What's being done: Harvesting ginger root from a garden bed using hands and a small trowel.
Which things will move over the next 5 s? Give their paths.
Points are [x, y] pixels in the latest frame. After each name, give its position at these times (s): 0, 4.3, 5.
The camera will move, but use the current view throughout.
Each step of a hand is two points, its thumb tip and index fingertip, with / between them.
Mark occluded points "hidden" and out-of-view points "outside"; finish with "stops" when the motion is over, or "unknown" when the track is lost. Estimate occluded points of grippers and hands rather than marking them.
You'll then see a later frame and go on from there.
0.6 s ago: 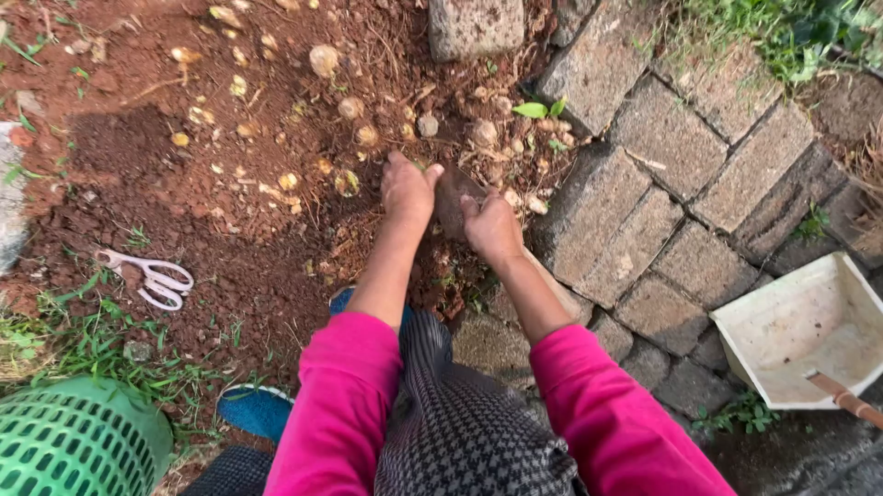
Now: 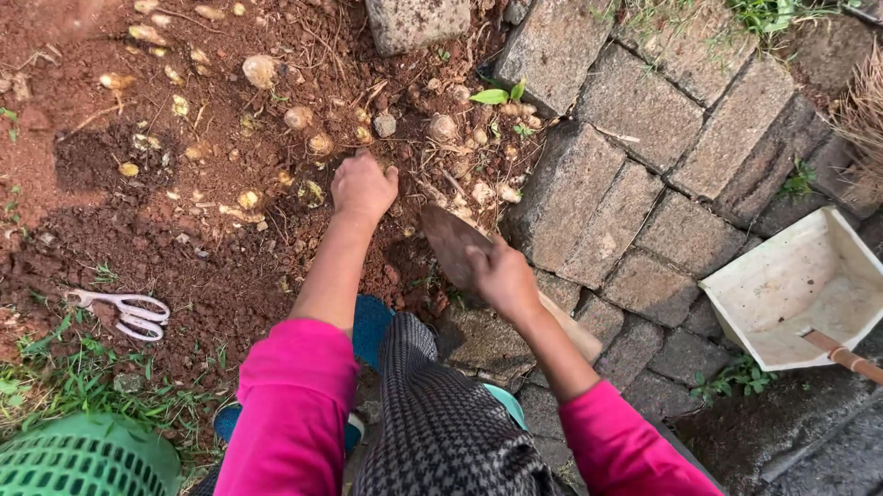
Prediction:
small trowel with wooden handle: [491, 276] [601, 304] [601, 304]
left hand: [394, 169]/[371, 175] [179, 202]/[155, 191] [26, 298]/[40, 293]
right hand: [472, 252]/[475, 249] [505, 185]/[503, 175] [124, 107]/[121, 86]

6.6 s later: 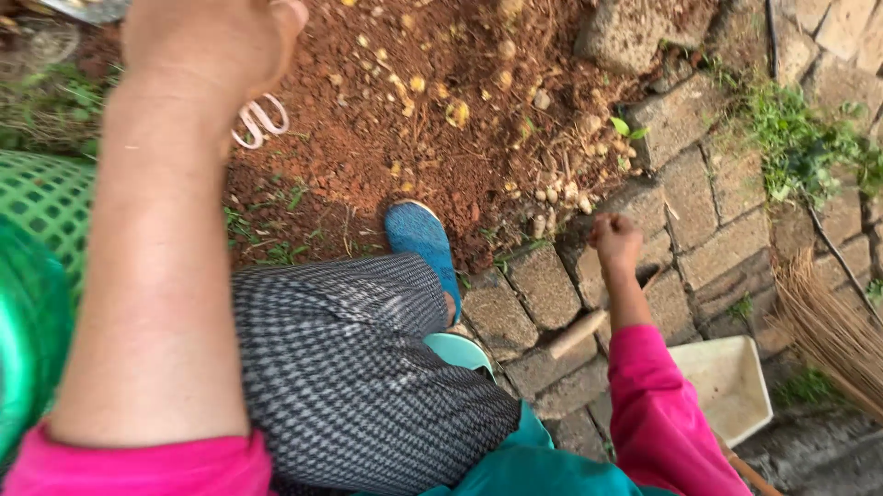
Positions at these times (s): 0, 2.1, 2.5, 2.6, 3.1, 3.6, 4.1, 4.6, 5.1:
right hand: [604, 215]/[603, 217] [531, 212]/[546, 211] [552, 329]/[569, 323] [539, 300]/[558, 294] [517, 240]/[544, 224] [525, 248]/[542, 241] [538, 255]/[508, 259] [528, 256]/[511, 262] [525, 255]/[512, 255]

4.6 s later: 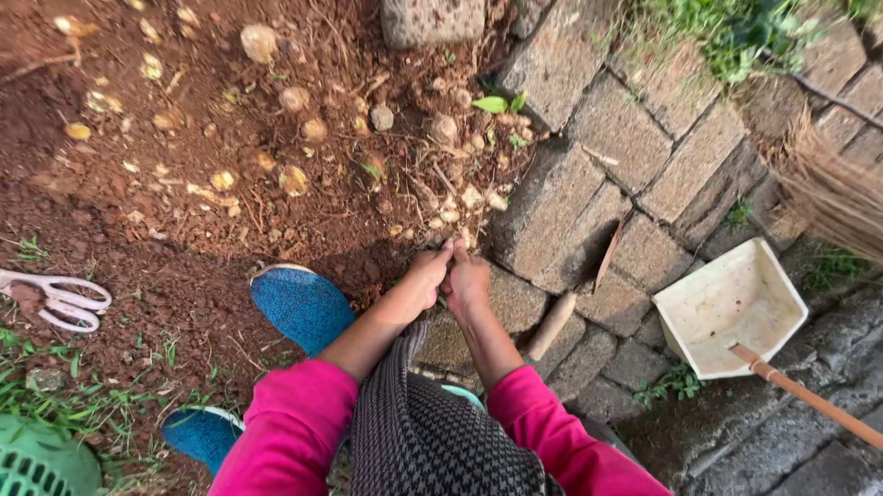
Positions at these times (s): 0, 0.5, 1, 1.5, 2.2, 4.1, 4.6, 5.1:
left hand: [447, 245]/[460, 257] [445, 249]/[452, 256] [422, 238]/[414, 247] [430, 207]/[440, 177] [319, 225]/[319, 210] outside [307, 245]/[313, 225] [445, 217]/[458, 190]
right hand: [459, 242]/[445, 256] [454, 243]/[441, 249] [434, 230]/[474, 209] [438, 220]/[465, 193] [456, 207]/[478, 183] [407, 214]/[402, 215] [440, 224]/[469, 194] [451, 221]/[461, 202]

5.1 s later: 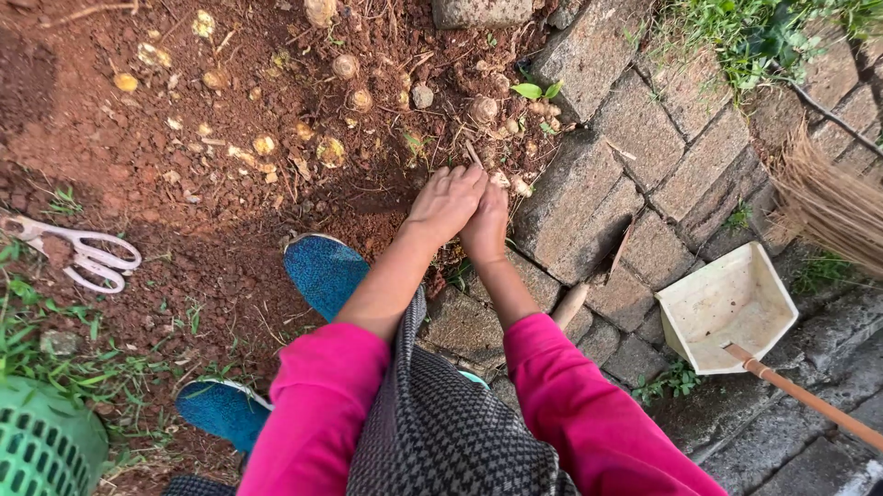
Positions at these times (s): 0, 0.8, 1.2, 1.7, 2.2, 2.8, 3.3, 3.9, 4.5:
left hand: [465, 195]/[478, 171] [292, 203]/[299, 188] [293, 222]/[299, 205] [252, 155]/[263, 144] unknown
right hand: [466, 204]/[478, 185] [471, 193]/[505, 174] [485, 201]/[507, 190] [365, 199]/[356, 173] [410, 183]/[406, 176] [398, 143]/[384, 123] [456, 181]/[484, 186] [465, 178]/[479, 184] [457, 173]/[458, 166]

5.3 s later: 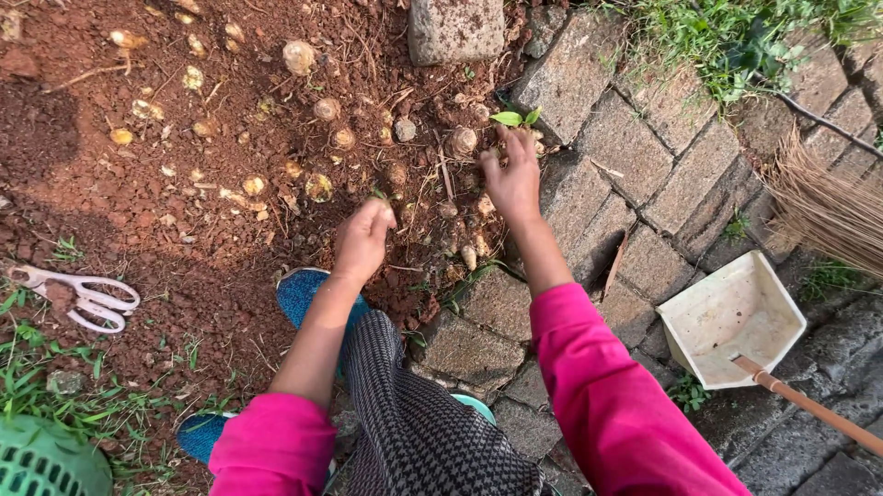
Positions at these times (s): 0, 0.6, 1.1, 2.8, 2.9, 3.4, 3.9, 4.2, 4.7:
small trowel with wooden handle: [604, 287] [604, 287] [604, 287] [597, 210] [584, 195] [563, 103] [555, 165] [463, 107] [380, 37]
left hand: [394, 214]/[397, 216] [428, 196]/[429, 146] [423, 211]/[426, 194] outside [655, 96]/[639, 38] [408, 134]/[355, 90] [382, 141]/[322, 107] [356, 83]/[253, 28] [331, 94]/[223, 43]
right hand: [491, 154]/[502, 126] [474, 110]/[483, 89] [475, 107]/[484, 95] [518, 236]/[525, 230] [517, 233]/[529, 214] [521, 147]/[530, 130] [533, 207]/[544, 177] [469, 152]/[480, 124] [385, 105]/[398, 85]

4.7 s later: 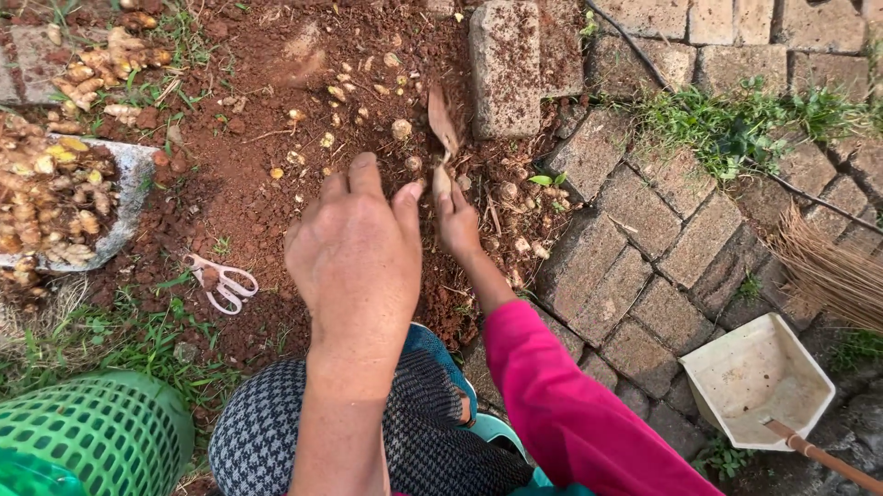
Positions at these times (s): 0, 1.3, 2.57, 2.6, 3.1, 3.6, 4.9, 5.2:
small trowel with wooden handle: [444, 154] [436, 140] [550, 104] [550, 104] [550, 104] [574, 103] [472, 197] [432, 147]
left hand: [414, 191]/[364, 166] [384, 181]/[326, 156] [403, 234]/[402, 224] [421, 241]/[416, 238] [416, 251]/[381, 220] [358, 226]/[352, 204] [277, 200]/[228, 177] [24, 118]/[22, 143]
right hand: [444, 197]/[455, 183] [453, 181]/[453, 166] [487, 93]/[483, 68] [473, 87]/[464, 60] [363, 71]/[357, 39] [556, 144]/[605, 125] [461, 237]/[487, 212] [448, 173]/[460, 147]

